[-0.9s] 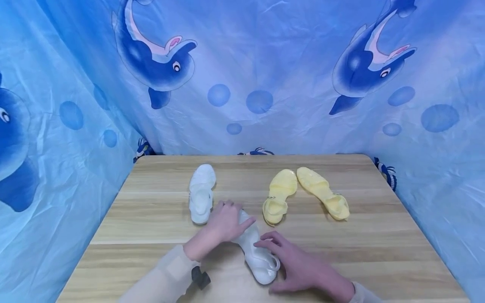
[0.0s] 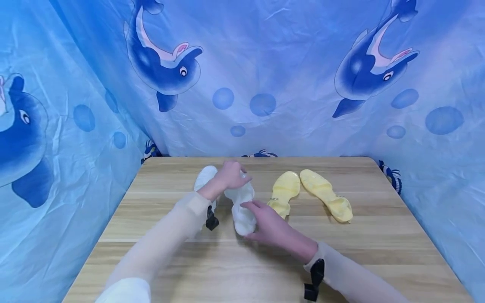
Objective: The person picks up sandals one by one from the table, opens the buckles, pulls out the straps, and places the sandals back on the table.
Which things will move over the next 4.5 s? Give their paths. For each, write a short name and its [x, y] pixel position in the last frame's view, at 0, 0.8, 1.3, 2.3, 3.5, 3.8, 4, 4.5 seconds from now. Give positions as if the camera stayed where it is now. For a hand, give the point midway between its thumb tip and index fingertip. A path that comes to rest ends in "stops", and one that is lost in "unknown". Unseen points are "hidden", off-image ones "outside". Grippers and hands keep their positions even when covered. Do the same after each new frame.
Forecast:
yellow sandal: [283, 197] [283, 197] [283, 197] [284, 197] [265, 246] stops
left hand: [245, 177] [243, 172] [269, 182] [277, 219] [260, 256] [256, 253] [256, 257] [259, 260]
right hand: [238, 223] [233, 213] unknown

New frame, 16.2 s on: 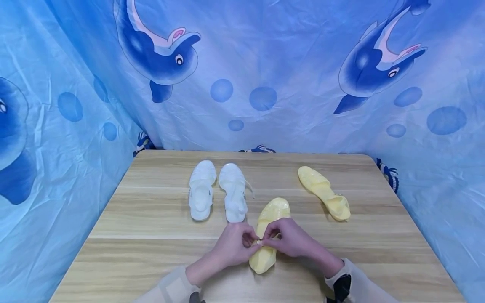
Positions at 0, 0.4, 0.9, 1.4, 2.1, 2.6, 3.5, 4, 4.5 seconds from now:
left hand: [254, 247] [254, 248] [253, 247] [255, 246] [258, 236] [260, 244] [258, 241] stops

